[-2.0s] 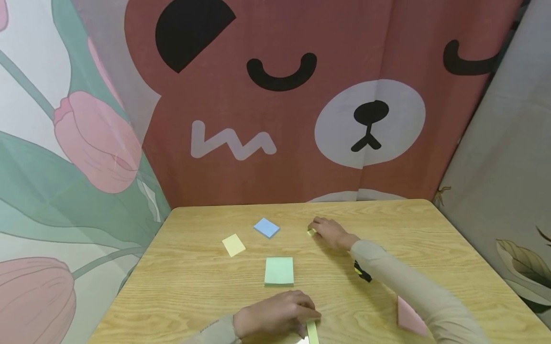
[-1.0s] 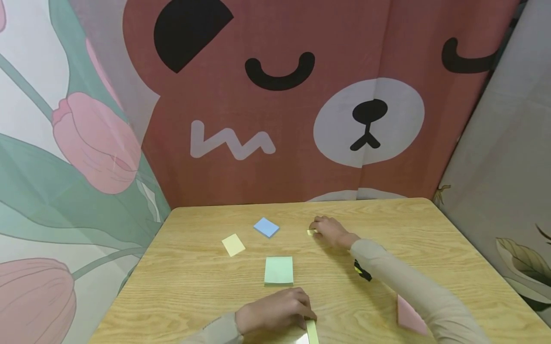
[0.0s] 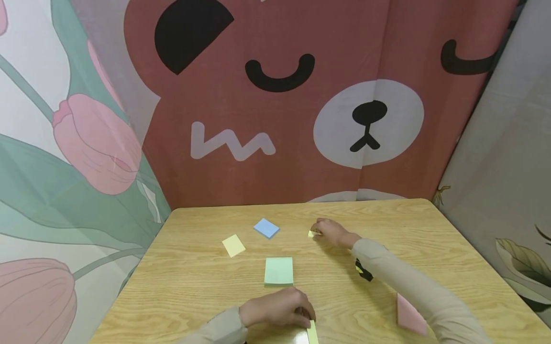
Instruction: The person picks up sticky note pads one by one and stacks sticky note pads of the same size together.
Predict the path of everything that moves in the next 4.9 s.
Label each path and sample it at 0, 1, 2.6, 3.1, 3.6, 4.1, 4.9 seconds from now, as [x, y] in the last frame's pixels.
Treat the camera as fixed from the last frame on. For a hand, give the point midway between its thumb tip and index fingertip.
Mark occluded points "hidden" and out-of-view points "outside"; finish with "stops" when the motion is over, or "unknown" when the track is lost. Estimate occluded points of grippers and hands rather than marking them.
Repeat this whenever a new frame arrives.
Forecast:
narrow yellow sticky note pad: [317, 237] [319, 238] [319, 245] [318, 248] [317, 250] [318, 252] [316, 256]

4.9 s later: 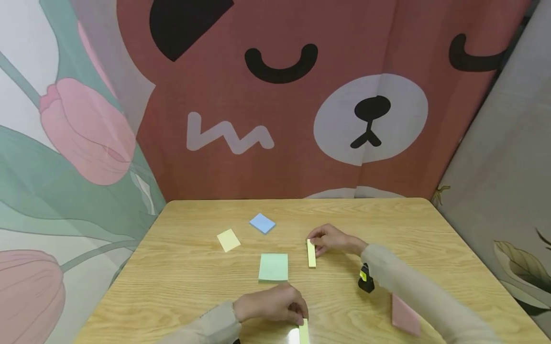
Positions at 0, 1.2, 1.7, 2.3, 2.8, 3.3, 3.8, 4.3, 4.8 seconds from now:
narrow yellow sticky note pad: [312, 253] [304, 265] [304, 266] stops
right hand: [311, 241] [304, 253] [305, 256] [304, 259] [304, 260] [308, 267] [307, 271] stops

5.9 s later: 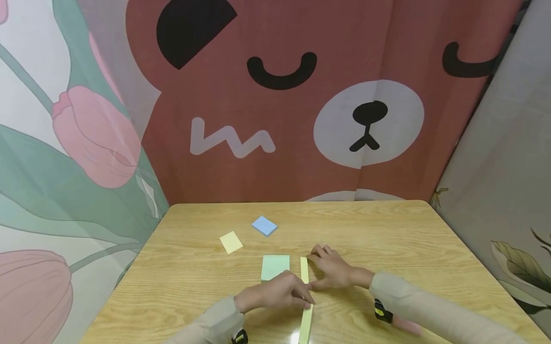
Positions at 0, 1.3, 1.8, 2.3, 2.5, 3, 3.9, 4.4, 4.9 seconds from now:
narrow yellow sticky note pad: [306, 325] [308, 278] [307, 272] stops
left hand: [314, 307] [314, 263] [312, 258] [310, 255] [308, 254] [310, 255] [311, 260] [310, 260] [309, 256]

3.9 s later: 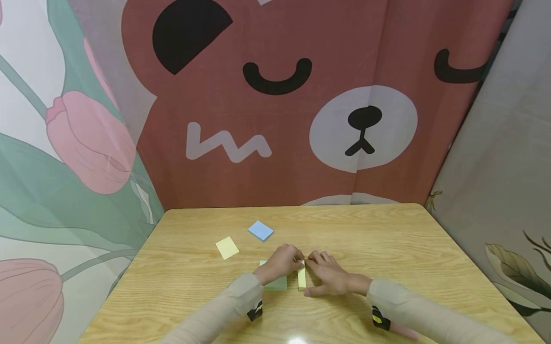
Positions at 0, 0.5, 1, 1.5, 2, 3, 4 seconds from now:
left hand: [307, 265] [307, 265] [305, 260] [301, 257] [296, 255] [275, 247] [253, 245]
right hand: [305, 277] [306, 278] [307, 277] [311, 277] [315, 277] [331, 280] [353, 291]

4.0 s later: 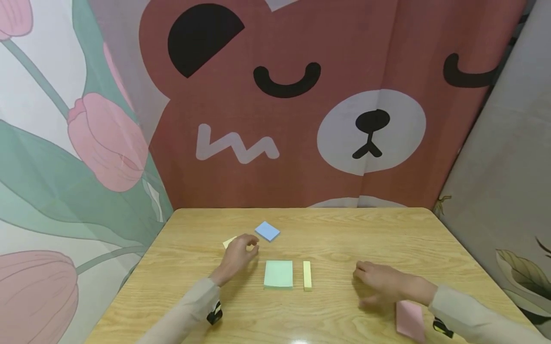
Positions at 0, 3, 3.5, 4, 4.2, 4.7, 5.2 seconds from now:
left hand: [260, 245] [233, 257] stops

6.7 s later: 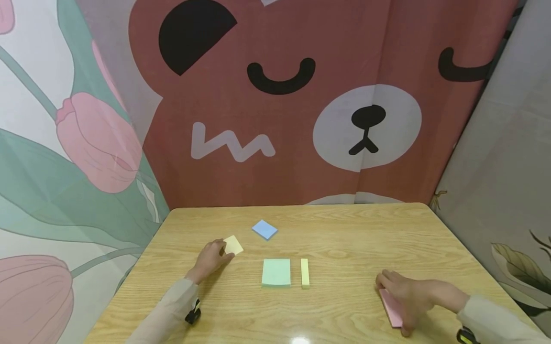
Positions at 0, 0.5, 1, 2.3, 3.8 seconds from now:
pink sticky note pad: [397, 307] [391, 299] [378, 291] [349, 277] [329, 274]
right hand: [393, 313] [386, 305] [370, 293] [345, 278] [325, 276]

